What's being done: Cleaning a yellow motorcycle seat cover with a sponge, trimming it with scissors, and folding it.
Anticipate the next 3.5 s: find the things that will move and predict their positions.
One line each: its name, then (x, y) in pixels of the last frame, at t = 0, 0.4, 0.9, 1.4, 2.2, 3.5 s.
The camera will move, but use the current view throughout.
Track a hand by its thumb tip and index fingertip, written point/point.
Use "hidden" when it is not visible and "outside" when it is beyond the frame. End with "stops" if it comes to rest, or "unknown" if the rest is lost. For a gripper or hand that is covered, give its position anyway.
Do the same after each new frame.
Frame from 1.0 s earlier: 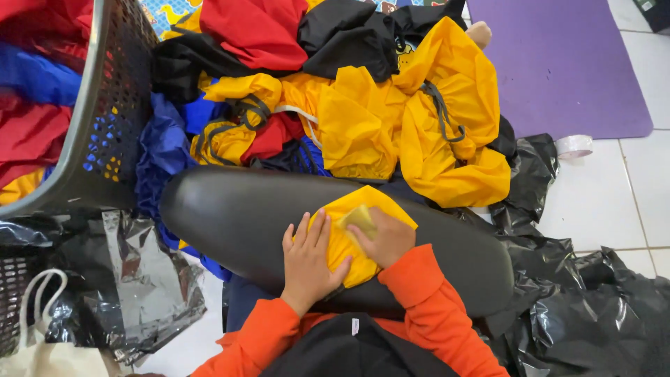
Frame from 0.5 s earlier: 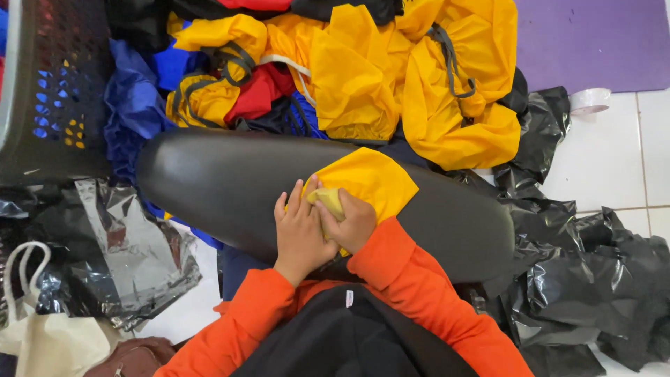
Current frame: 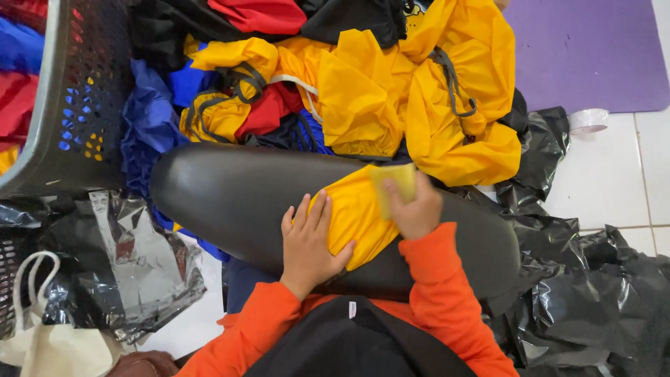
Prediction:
yellow sponge: (395, 186) (415, 178) (349, 238) (344, 217) (441, 237) (430, 226)
folded yellow seat cover: (358, 215) (358, 215) (358, 215) (358, 215) (358, 215) (326, 225)
left hand: (354, 242)/(331, 198) (354, 244)/(330, 200) (347, 250)/(325, 208) (349, 251)/(327, 210) (348, 210)/(329, 178) (290, 233)/(296, 235)
right hand: (378, 186)/(402, 189) (404, 179)/(426, 184) (350, 238)/(357, 205) (352, 211)/(358, 184) (441, 222)/(457, 201) (365, 241)/(358, 235)

